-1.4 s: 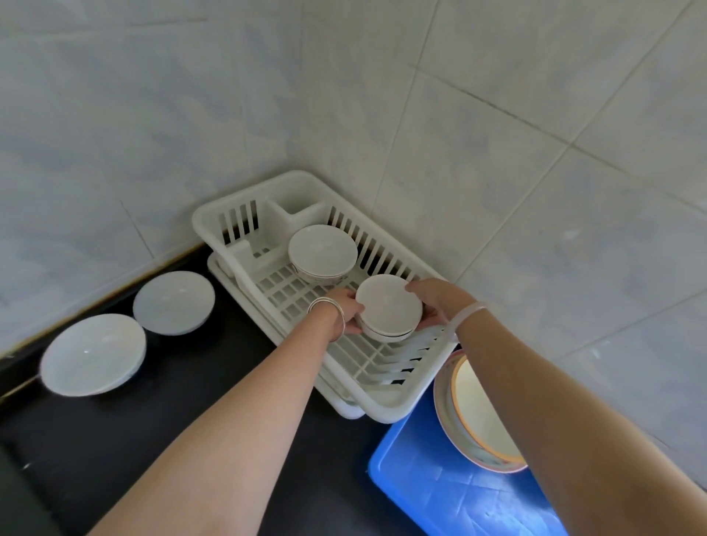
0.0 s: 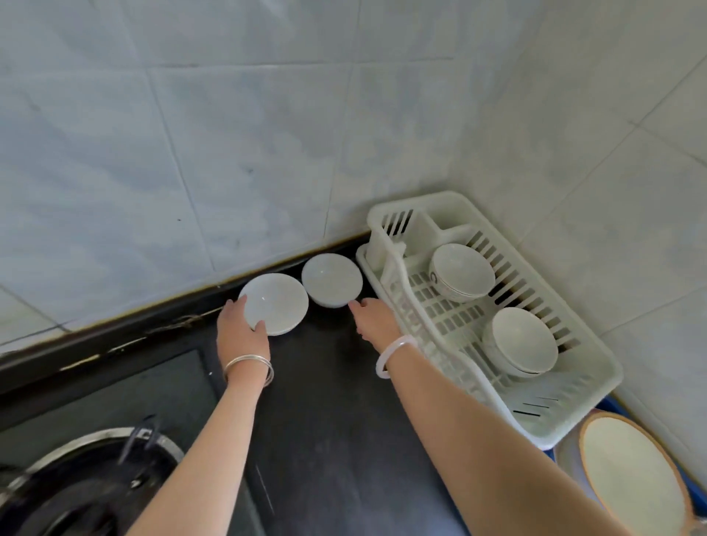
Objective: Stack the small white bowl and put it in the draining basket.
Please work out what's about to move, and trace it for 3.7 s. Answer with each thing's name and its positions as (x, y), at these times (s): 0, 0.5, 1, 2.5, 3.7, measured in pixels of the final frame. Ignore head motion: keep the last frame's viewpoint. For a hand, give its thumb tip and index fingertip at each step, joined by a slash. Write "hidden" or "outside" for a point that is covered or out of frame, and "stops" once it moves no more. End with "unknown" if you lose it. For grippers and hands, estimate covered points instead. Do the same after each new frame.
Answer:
shallow white bowl: (274, 304) (272, 303) (270, 310) (407, 303) (448, 347)
shallow white bowl: (331, 280) (332, 278) (294, 271) (415, 265) (456, 318)
left hand: (259, 321)/(241, 296) (250, 321)/(237, 301) (249, 322)/(242, 301) (379, 265)/(384, 249) (444, 302)/(428, 291)
right hand: (350, 300)/(351, 315) (347, 298)/(347, 296) (324, 277)/(319, 279) (443, 283)/(442, 271) (478, 333)/(482, 341)

